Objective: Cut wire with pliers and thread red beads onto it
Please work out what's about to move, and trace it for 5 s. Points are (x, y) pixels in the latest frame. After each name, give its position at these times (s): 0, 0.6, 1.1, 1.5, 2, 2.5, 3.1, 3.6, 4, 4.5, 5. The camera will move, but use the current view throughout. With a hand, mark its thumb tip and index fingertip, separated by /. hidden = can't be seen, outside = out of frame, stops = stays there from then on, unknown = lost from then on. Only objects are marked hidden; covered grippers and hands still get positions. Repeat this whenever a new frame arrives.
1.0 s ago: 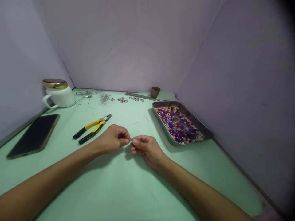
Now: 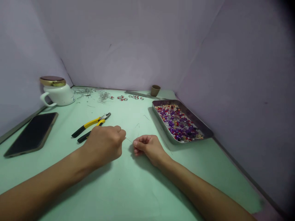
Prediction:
thin wire with red and white beads: (133, 142) (128, 156) (129, 149) (136, 136) (139, 134) (135, 138) (133, 141) (135, 142) (135, 139) (130, 159) (136, 148)
left hand: (121, 138)/(116, 143) (126, 146)/(120, 148) (132, 135)/(134, 137) (127, 133)/(128, 135) (125, 134)/(116, 139) (134, 139)/(135, 142) (132, 141)/(131, 146) (133, 144)/(131, 146) (134, 141)/(131, 144) (130, 160)/(127, 158) (130, 138)/(134, 131)
right hand: (131, 142)/(135, 144) (128, 160)/(130, 160) (126, 153)/(130, 154) (135, 137)/(137, 138) (139, 134)/(140, 135) (135, 139)/(135, 139) (133, 141)/(134, 142) (135, 143)/(136, 145) (135, 141)/(135, 141) (131, 161)/(133, 161) (138, 149)/(138, 150)

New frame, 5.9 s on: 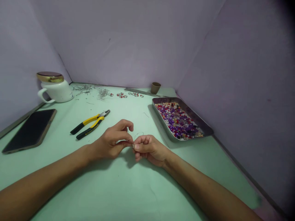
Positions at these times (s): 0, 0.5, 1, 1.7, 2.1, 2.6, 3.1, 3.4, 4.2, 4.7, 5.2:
thin wire with red and white beads: (134, 145) (134, 140) (137, 137) (135, 154) (145, 159) (137, 137) (137, 138) (137, 139) (135, 142) (136, 140) (136, 137)
left hand: (129, 141)/(132, 146) (133, 140)/(132, 143) (127, 139)/(129, 137) (136, 140)/(131, 139) (136, 157)/(139, 162) (136, 138)/(132, 144) (138, 137)/(135, 142) (133, 134)/(133, 137) (135, 140)/(134, 142) (137, 144)/(134, 150) (136, 139)/(135, 146)
right hand: (134, 148)/(135, 147) (134, 140)/(136, 140) (138, 139)/(139, 139) (137, 158)/(137, 157) (135, 163)/(140, 161) (141, 133)/(136, 133) (138, 134)/(139, 140) (139, 133)/(138, 137) (136, 138)/(134, 143) (138, 136)/(134, 137) (136, 139)/(137, 139)

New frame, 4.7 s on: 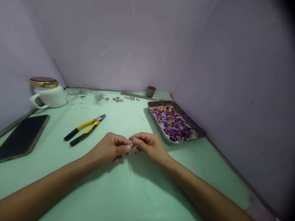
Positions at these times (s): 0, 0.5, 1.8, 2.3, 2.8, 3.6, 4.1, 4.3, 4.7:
left hand: (132, 149)/(129, 155) (131, 144)/(130, 151) (129, 147)/(128, 150) (131, 148)/(130, 149) (132, 144)/(132, 147) (131, 141)/(132, 147) (130, 146)/(130, 147) (130, 147)/(128, 150) (129, 148)/(127, 150)
right hand: (132, 141)/(129, 141) (130, 144)/(132, 144) (131, 141)/(130, 140) (131, 144)/(130, 139) (131, 144)/(132, 140) (131, 145)/(132, 141) (131, 145)/(131, 140) (130, 146)/(131, 141) (132, 146)/(129, 141)

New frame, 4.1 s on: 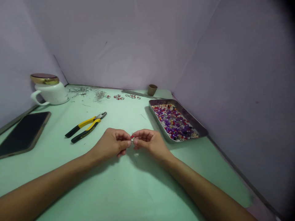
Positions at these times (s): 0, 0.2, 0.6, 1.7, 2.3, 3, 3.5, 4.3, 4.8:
thin wire with red and white beads: (132, 141) (131, 142) (131, 142) (123, 131) (127, 134) stops
left hand: (131, 143)/(131, 145) (131, 145)/(129, 147) (131, 145)/(128, 147) (124, 133)/(117, 135) (129, 135)/(123, 138) stops
right hand: (132, 142)/(133, 137) (132, 143)/(132, 139) (134, 144)/(130, 138) (171, 122)/(170, 125) (167, 120)/(162, 113) (174, 119)/(170, 117) (174, 121)/(170, 119) (172, 123)/(168, 121) (172, 123)/(168, 122)

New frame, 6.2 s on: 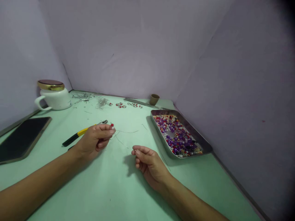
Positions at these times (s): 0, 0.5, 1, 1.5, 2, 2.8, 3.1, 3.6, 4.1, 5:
thin wire with red and white beads: (113, 129) (117, 133) (118, 134) (118, 134) (118, 134) (118, 133) (117, 134) (117, 134) (117, 134) (130, 160)
left hand: (116, 132)/(111, 133) (119, 135)/(116, 136) (120, 136)/(117, 136) (120, 136)/(118, 137) (120, 135)/(117, 136) (120, 136)/(118, 136) (120, 136)/(118, 136) (120, 136)/(118, 136) (121, 137)/(118, 137) (130, 162)/(123, 163)
right hand: (135, 151)/(134, 147) (131, 158)/(131, 152) (131, 157)/(131, 152) (132, 157)/(132, 152) (132, 158)/(132, 153) (133, 157)/(133, 153) (133, 157)/(133, 153) (133, 157)/(133, 152) (132, 157)/(131, 151) (134, 169)/(126, 158)

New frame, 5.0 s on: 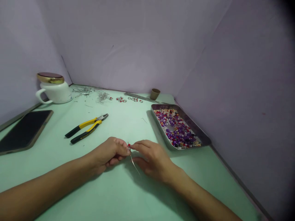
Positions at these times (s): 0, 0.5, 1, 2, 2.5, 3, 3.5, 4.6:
thin wire with red and white beads: (130, 150) (133, 149) (134, 149) (130, 143) (121, 177) (115, 192) (117, 181) (131, 149)
left hand: (130, 153)/(124, 153) (135, 153)/(130, 155) (134, 153)/(132, 158) (131, 146)/(129, 152) (112, 177)/(116, 183) (115, 189)/(111, 188) (113, 175)/(113, 179) (125, 153)/(127, 157)
right hand: (134, 159)/(126, 149) (136, 152)/(132, 152) (135, 154)/(134, 156) (124, 165)/(123, 169) (127, 161)/(130, 154) (110, 198)/(119, 189) (113, 186)/(117, 186) (132, 148)/(131, 153)

